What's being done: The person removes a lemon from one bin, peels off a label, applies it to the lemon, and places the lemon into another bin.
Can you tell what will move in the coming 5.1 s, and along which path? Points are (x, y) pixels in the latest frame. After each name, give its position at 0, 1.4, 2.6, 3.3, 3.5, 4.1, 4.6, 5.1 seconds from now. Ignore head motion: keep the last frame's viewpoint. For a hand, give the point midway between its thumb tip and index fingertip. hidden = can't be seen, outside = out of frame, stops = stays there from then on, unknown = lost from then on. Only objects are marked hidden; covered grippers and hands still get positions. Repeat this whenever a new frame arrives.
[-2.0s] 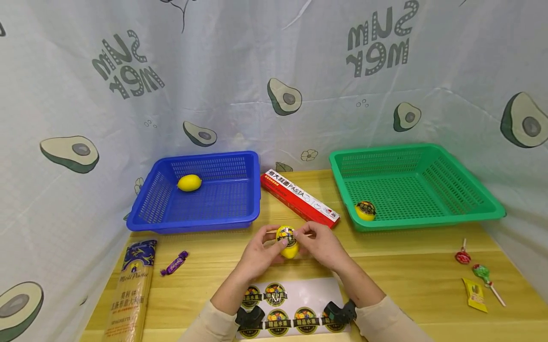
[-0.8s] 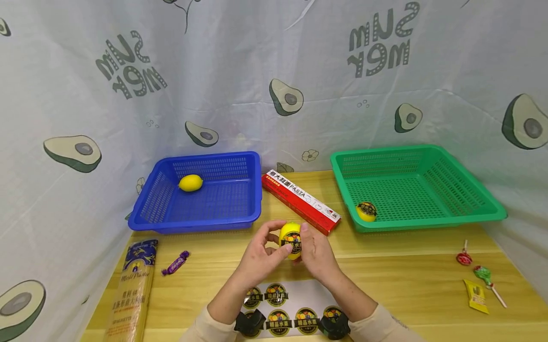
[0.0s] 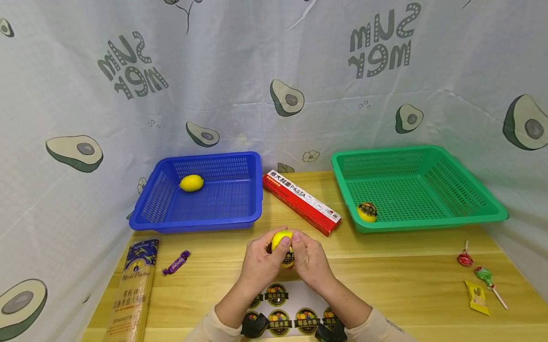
yellow lemon: (283, 245) (298, 236) (296, 239) (291, 246) (292, 250) (296, 249) (318, 232) (362, 195)
left hand: (300, 234) (305, 243) (307, 243) (303, 247) (302, 250) (306, 250) (323, 235) (363, 195)
right hand: (297, 237) (297, 236) (310, 234) (328, 241) (351, 244) (426, 220) stops

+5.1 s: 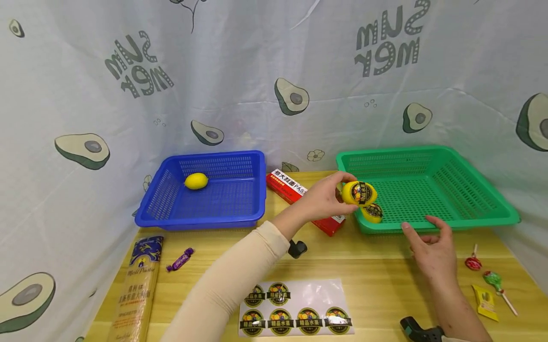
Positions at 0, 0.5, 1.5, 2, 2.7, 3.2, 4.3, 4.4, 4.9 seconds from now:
yellow lemon: (360, 194) (371, 186) (421, 205) stops
left hand: (367, 195) (380, 188) (379, 195) (339, 226) (251, 227) (204, 178) (203, 176) (205, 176) (209, 179)
right hand: (430, 221) (431, 222) (429, 221) (392, 229) (290, 225) (261, 197) stops

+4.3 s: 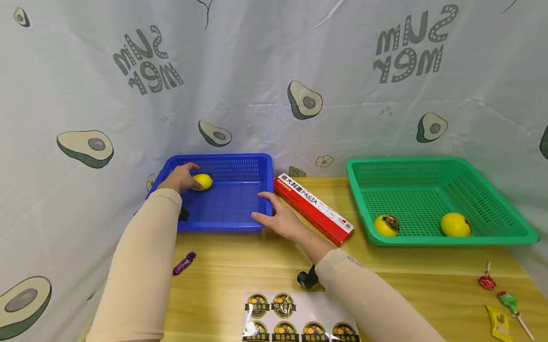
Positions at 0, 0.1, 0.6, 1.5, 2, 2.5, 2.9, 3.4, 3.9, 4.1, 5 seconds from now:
yellow lemon: (201, 181) (202, 181) (204, 181) (204, 174) (215, 195) (232, 258) (257, 269) (293, 254) (301, 257) stops
left hand: (208, 177) (210, 178) (214, 181) (217, 174) (230, 197) (250, 262) (273, 271) (308, 257) (318, 258) (316, 259) (305, 255)
right hand: (264, 205) (264, 204) (265, 205) (265, 206) (265, 205) (267, 202) (294, 211) (328, 275) (306, 306) stops

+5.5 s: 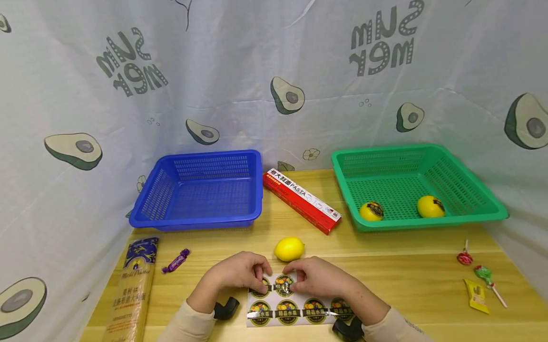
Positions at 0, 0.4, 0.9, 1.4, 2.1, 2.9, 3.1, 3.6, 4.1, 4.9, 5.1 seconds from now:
round black and gold fruit label: (284, 285) (284, 287) (286, 289) (285, 273) (283, 256) (291, 246) stops
left hand: (277, 285) (278, 288) (279, 290) (287, 273) (286, 254) (297, 240) stops
right hand: (296, 285) (297, 288) (299, 284) (300, 271) (299, 268) (304, 262) stops

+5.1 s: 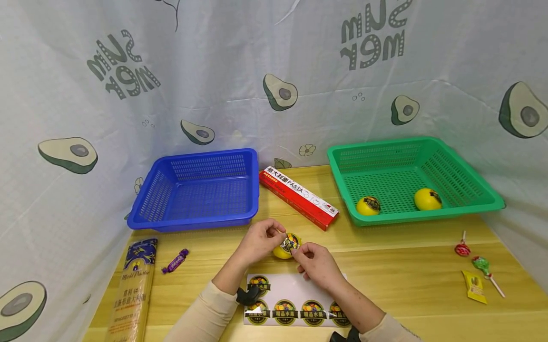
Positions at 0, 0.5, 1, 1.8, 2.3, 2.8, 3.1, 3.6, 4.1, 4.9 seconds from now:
yellow lemon: (287, 245) (287, 245) (288, 246) (293, 225) (301, 229) (302, 230) (300, 229) (302, 230) (301, 229) (288, 232)
round black and gold fruit label: (289, 242) (290, 242) (291, 244) (295, 226) (304, 232) (303, 236) (301, 234) (304, 233) (303, 232) (287, 238)
left hand: (295, 237) (294, 238) (296, 239) (301, 219) (308, 226) (308, 226) (308, 227) (307, 226) (305, 224) (313, 228)
right hand: (304, 257) (305, 256) (308, 251) (315, 222) (307, 227) (309, 224) (312, 224) (319, 223) (320, 217) (300, 227)

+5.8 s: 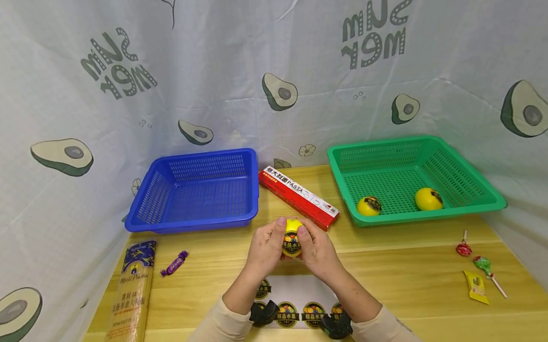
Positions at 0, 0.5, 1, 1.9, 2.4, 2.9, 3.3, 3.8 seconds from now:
yellow lemon: (292, 237) (299, 241) (297, 231) (304, 234) (304, 234) (301, 234) (299, 232) (297, 233)
round black and gold fruit label: (291, 243) (299, 244) (299, 232) (301, 237) (301, 236) (303, 235) (298, 233) (296, 234)
left hand: (302, 225) (304, 221) (312, 231) (320, 238) (319, 237) (318, 237) (313, 234) (313, 234)
right hand: (303, 228) (309, 232) (312, 224) (308, 231) (312, 227) (318, 223) (327, 223) (378, 227)

